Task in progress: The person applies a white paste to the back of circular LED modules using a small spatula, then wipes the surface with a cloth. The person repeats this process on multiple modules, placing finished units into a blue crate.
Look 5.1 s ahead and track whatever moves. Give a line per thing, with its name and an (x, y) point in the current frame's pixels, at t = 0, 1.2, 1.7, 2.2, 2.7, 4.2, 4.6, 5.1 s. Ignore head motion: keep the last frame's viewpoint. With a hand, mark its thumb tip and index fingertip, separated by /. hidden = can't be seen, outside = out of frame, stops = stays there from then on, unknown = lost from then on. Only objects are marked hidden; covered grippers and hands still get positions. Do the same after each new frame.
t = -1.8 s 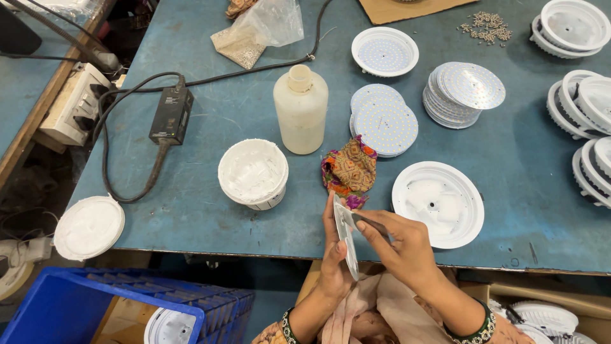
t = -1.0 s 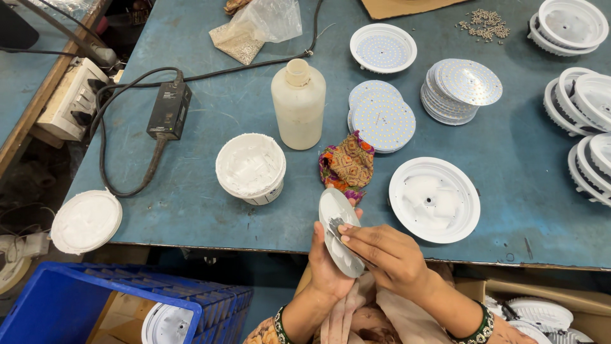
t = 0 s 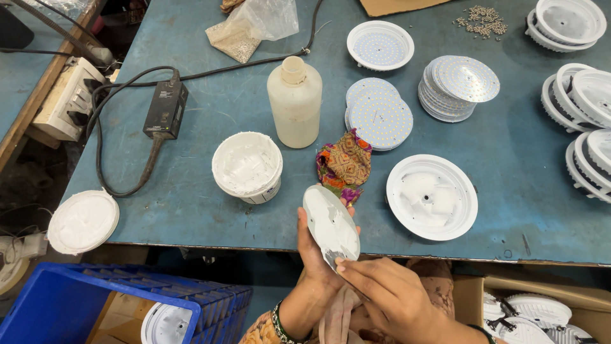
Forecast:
small metal spatula: (334, 259) (375, 206) (364, 218) (365, 205) (354, 220) (547, 238) (532, 236) (529, 214)
round LED board: (331, 226) (345, 227) (344, 235) (346, 233) (346, 230) (437, 201) (433, 205) (433, 205)
left hand: (296, 211)/(332, 196) (312, 227)/(341, 183) (310, 227)/(348, 188) (313, 224)/(355, 191) (314, 220)/(347, 183) (473, 234)/(481, 180) (351, 199)/(355, 175) (351, 195)/(345, 178)
right hand: (359, 289)/(344, 266) (389, 221)/(383, 202) (366, 249)/(363, 227) (381, 227)/(376, 207) (373, 242)/(365, 224) (570, 248)/(564, 238) (556, 243)/(550, 239) (545, 220)/(541, 215)

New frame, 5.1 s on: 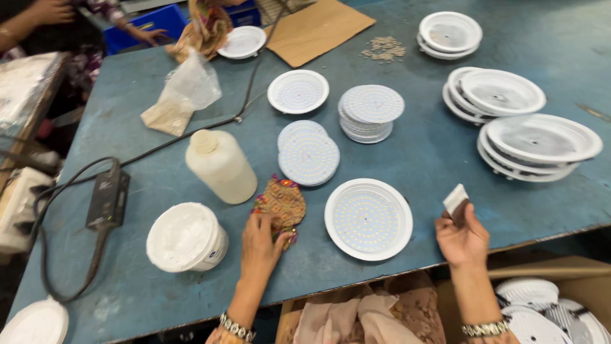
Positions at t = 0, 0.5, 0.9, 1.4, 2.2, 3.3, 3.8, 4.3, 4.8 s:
small metal spatula: (457, 204) (457, 205) (456, 202) (450, 201) (444, 205) (523, 254) (402, 223) (328, 220) (328, 214)
round LED board: (368, 220) (370, 219) (368, 218) (329, 66) (302, 82) (298, 85) stops
white round lamp housing: (368, 219) (370, 219) (368, 219) (329, 68) (302, 83) (298, 86) stops
white round lamp housing: (542, 138) (542, 138) (542, 138) (542, 138) (542, 138) (472, 180) (352, 229) (347, 226) (346, 229)
left hand: (288, 231)/(277, 217) (352, 212)/(336, 201) (340, 195)/(335, 199) (310, 79)/(303, 78) (303, 96)/(287, 89) (436, 202)/(450, 201) (327, 267)/(336, 253) (313, 211)/(309, 210) (315, 213)/(310, 209)
right hand: (471, 205)/(466, 201) (474, 206)/(472, 204) (471, 202)/(467, 199) (466, 199)/(461, 197) (461, 203)/(453, 200) (540, 255)/(532, 250) (414, 224)/(405, 217) (345, 220)/(323, 216) (349, 219)/(328, 219)

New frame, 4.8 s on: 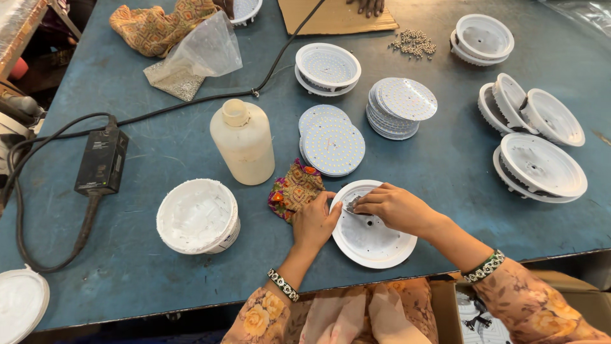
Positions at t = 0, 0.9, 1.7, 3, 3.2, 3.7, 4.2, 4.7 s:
small metal spatula: (355, 206) (390, 242) (187, 206) (213, 211) (232, 189) (348, 154) (354, 202) (348, 208)
white round lamp housing: (373, 224) (373, 223) (351, 207) (351, 207) (351, 207) (351, 207) (366, 220) (360, 216)
left hand: (341, 203)/(334, 198) (341, 200)/(334, 194) (230, 250)/(163, 241) (231, 247)/(167, 240) (230, 249)/(164, 243) (208, 267)/(174, 270) (336, 207)/(332, 199) (334, 204)/(331, 197)
right hand: (377, 214)/(355, 211) (405, 249)/(386, 236) (206, 200)/(187, 207) (219, 210)/(210, 210) (234, 185)/(229, 182) (366, 153)/(354, 144) (370, 209)/(358, 196) (371, 217)/(352, 206)

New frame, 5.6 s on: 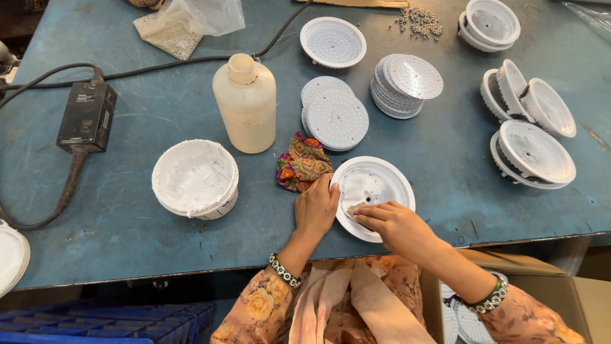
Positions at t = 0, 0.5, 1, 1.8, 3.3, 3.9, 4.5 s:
small metal spatula: (354, 211) (376, 217) (375, 187) (373, 181) (381, 217) (370, 223) (411, 200)
right hand: (380, 229)/(356, 216) (403, 229)/(381, 222) (392, 199)/(381, 184) (393, 183)/(372, 179) (405, 223)/(384, 213) (399, 237)/(373, 223) (414, 204)/(405, 193)

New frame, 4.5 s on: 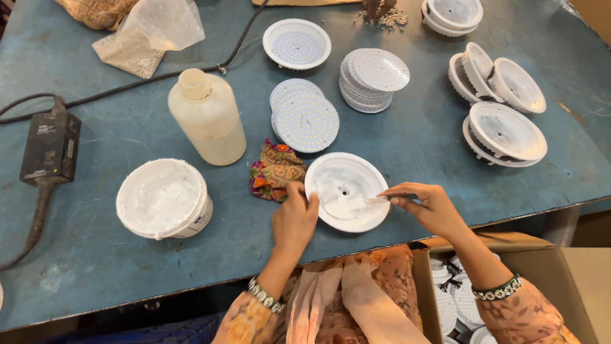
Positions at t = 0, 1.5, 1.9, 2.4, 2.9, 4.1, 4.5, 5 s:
small metal spatula: (390, 198) (365, 211) (362, 181) (364, 211) (348, 182) (331, 215) (375, 211) (381, 212)
white round lamp housing: (347, 192) (356, 204) (355, 204) (356, 204) (355, 204) (358, 201) stops
left hand: (316, 195)/(304, 191) (323, 189)/(318, 184) (322, 189)/(317, 184) (321, 189)/(317, 184) (322, 188)/(317, 183) (316, 185)/(317, 182) (319, 183)/(319, 181) (331, 187)/(318, 178)
right hand: (392, 201)/(382, 192) (383, 226)/(366, 210) (374, 185)/(363, 177) (387, 227)/(369, 212) (365, 191)/(351, 181) (348, 235)/(331, 220) (400, 220)/(386, 210) (393, 217)/(387, 206)

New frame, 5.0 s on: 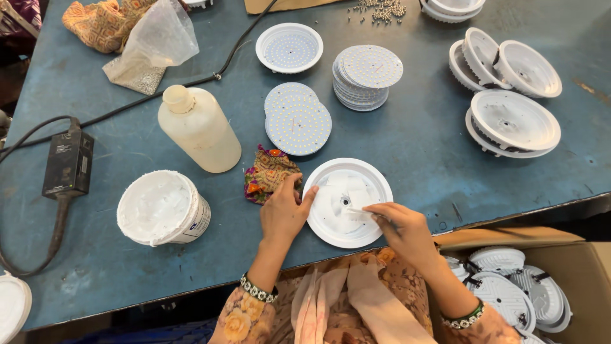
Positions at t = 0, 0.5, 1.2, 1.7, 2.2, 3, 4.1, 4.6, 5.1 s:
small metal spatula: (364, 212) (354, 209) (362, 206) (403, 209) (401, 206) (405, 209) (328, 274) (333, 262) (337, 243)
round LED board: (299, 124) (299, 124) (299, 124) (304, 124) (302, 126) (291, 162) (301, 224) (322, 230) (328, 228)
left hand: (313, 189)/(302, 180) (315, 196)/(311, 187) (310, 193)/(305, 187) (334, 151)/(311, 93) (324, 143)/(298, 92) (250, 156)/(296, 121) (276, 248)/(276, 185) (298, 255)/(302, 181) (306, 254)/(302, 179)
right hand: (376, 217)/(370, 206) (369, 217)/(358, 205) (375, 216)/(371, 203) (406, 209)/(403, 200) (412, 205)/(406, 197) (419, 209)/(410, 200) (354, 283)/(343, 268) (363, 275)/(348, 256) (364, 263)/(350, 242)

